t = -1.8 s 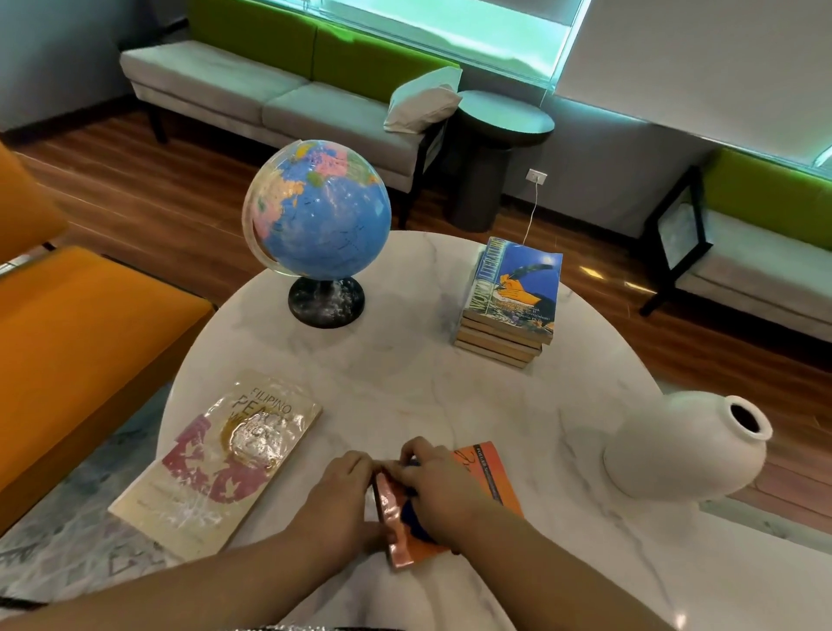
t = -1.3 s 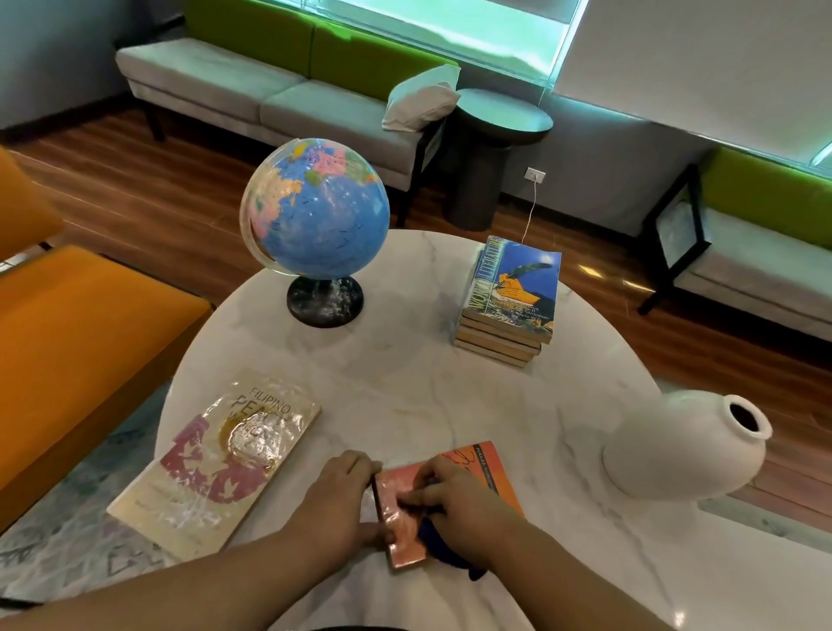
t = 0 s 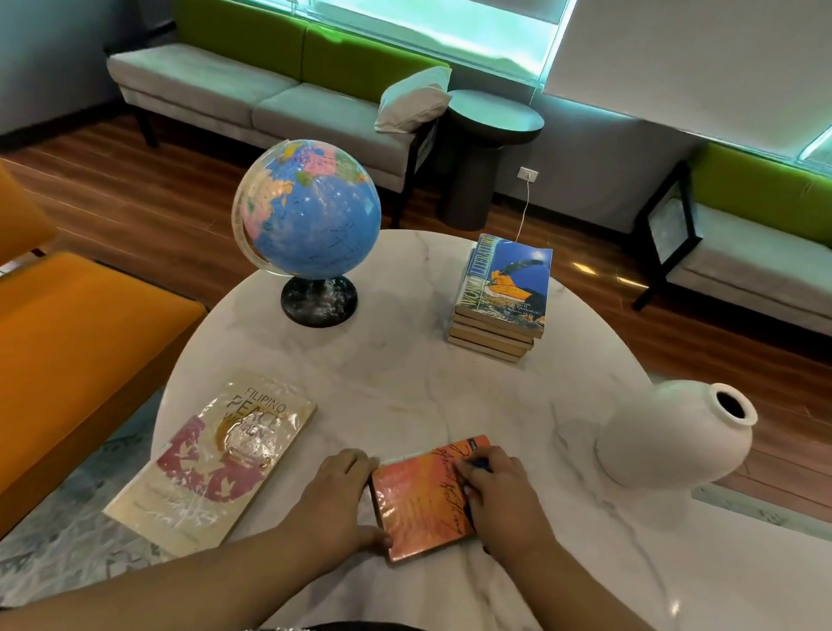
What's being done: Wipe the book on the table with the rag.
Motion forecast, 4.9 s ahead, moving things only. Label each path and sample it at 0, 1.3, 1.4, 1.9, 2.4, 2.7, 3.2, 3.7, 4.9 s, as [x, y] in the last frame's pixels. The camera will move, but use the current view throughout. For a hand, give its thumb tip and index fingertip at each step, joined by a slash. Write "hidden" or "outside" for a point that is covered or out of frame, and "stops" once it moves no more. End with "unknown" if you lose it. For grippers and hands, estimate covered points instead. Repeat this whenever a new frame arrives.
orange paperback book: [438, 498] [435, 501] [430, 500] [445, 499] [440, 509] [439, 518] [454, 507] [454, 503] [485, 392]
blue rag: [471, 494] [455, 475] [437, 465] [445, 494] [464, 480] [458, 483] [442, 515] [458, 562] [496, 531]
left hand: [403, 537]/[385, 445] [400, 518]/[381, 457] [399, 517]/[379, 458] [396, 515]/[377, 459] [399, 504]/[392, 487] [404, 500]/[393, 489] [403, 504]/[393, 472] [408, 515]/[391, 464] [424, 401]/[430, 399]
right hand: [468, 474]/[454, 447] [455, 448]/[445, 433] [432, 458]/[425, 444] [439, 489]/[437, 439] [459, 468]/[455, 434] [461, 473]/[432, 444] [433, 513]/[427, 453] [451, 580]/[428, 526] [481, 450]/[475, 445]

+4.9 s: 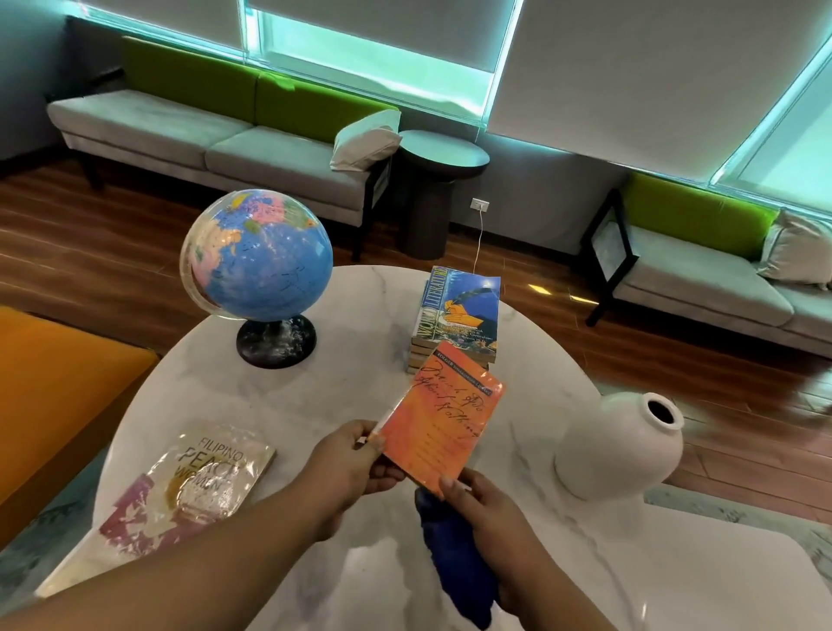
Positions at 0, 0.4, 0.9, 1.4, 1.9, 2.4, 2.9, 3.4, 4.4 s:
orange paperback book: [439, 419] [453, 363] [450, 309] stops
blue rag: [456, 557] [485, 451] [471, 390] [470, 397] [461, 437] [431, 508] [463, 538] [469, 540] [452, 561]
cream Filipino Peace Women book: [169, 510] [169, 510] [169, 510] [169, 510] [169, 510] [176, 513] [296, 513] [386, 514] [384, 510]
left hand: [381, 433]/[388, 430] [409, 398]/[421, 388] [416, 347]/[437, 333] [424, 352]/[437, 329] [360, 378]/[355, 344] [227, 547]/[139, 463] [337, 533]/[286, 442] [384, 574]/[350, 455] [375, 579]/[337, 461]
right hand: [437, 477]/[432, 472] [479, 393]/[486, 378] [468, 349]/[466, 332] [465, 357]/[472, 327] [457, 394]/[453, 400] [417, 454]/[412, 461] [448, 484]/[444, 490] [468, 496]/[469, 481] [441, 538]/[426, 516]

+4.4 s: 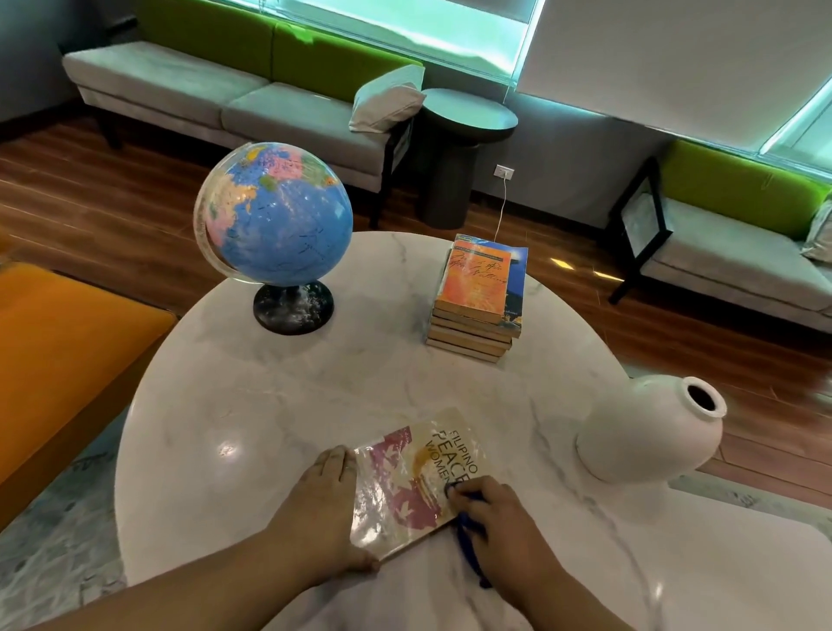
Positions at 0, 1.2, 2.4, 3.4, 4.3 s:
blue rag: [468, 536] [486, 515] [474, 509] [462, 535] [466, 535]
right hand: [458, 513]/[443, 490] [478, 484]/[459, 459] [458, 472]/[441, 458] [442, 487]/[428, 481] [463, 490]/[452, 489]

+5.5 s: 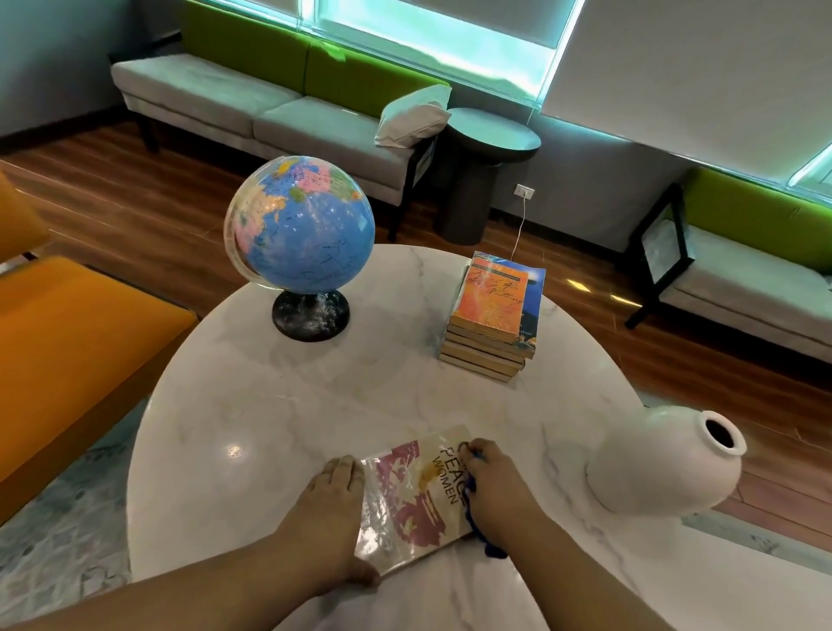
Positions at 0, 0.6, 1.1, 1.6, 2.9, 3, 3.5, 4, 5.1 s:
blue rag: [473, 514] [470, 498] [472, 507] [455, 512] [434, 540] [425, 573] [456, 572] [490, 547] [421, 516]
right hand: [463, 471]/[451, 444] [461, 452]/[446, 426] [446, 459]/[445, 453] [435, 467]/[438, 466] [425, 497]/[403, 485] [406, 527]/[390, 515] [434, 526]/[421, 516] [474, 497]/[449, 490] [409, 475]/[387, 451]

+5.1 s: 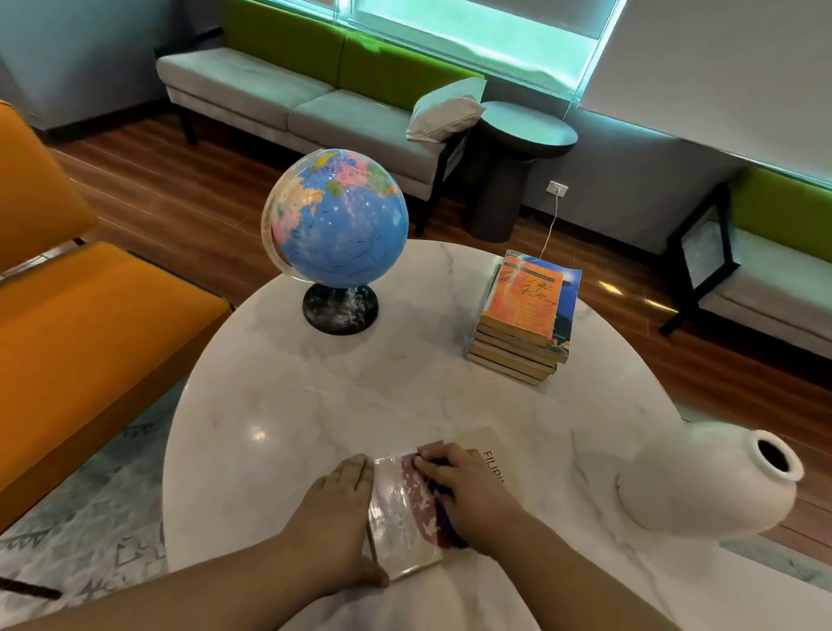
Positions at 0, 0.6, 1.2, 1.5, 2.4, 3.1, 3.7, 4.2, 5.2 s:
blue rag: [445, 518] [434, 526] [445, 548] [444, 557] [459, 578] [447, 579] [419, 575] [443, 571] [419, 566]
right hand: [434, 476]/[412, 449] [418, 487]/[398, 464] [408, 528]/[395, 506] [421, 522]/[398, 501] [432, 551]/[432, 539] [417, 566]/[423, 555] [396, 564]/[379, 549] [439, 531]/[416, 517] [377, 552]/[379, 523]

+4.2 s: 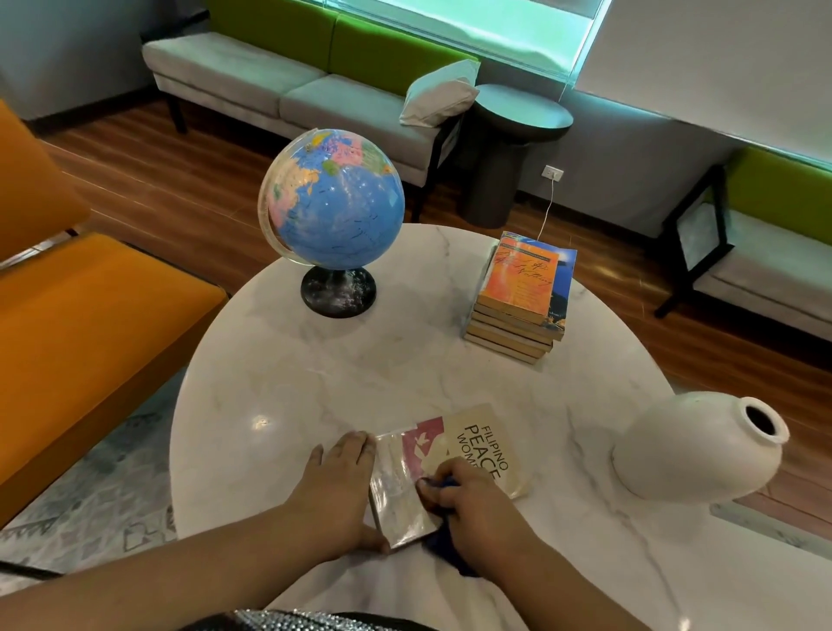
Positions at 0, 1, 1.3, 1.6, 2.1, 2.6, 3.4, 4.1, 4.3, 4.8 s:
blue rag: [445, 539] [421, 534] [408, 542] [413, 532] [423, 554] [448, 531] [450, 517] [434, 519] [425, 520] [425, 500]
left hand: [393, 538]/[375, 426] [394, 537]/[375, 427] [395, 539]/[374, 426] [383, 546]/[372, 428] [366, 488]/[374, 427] [394, 520]/[374, 425] [393, 524]/[371, 426] [393, 518]/[365, 423] [391, 516]/[364, 424] [390, 514]/[356, 424]
right hand: [441, 502]/[417, 489] [381, 521]/[383, 496] [382, 549]/[381, 524] [385, 532]/[373, 510] [399, 555]/[385, 540] [416, 499]/[421, 481] [415, 474]/[421, 459] [390, 474]/[390, 454] [398, 465]/[373, 438] [394, 445]/[372, 431]

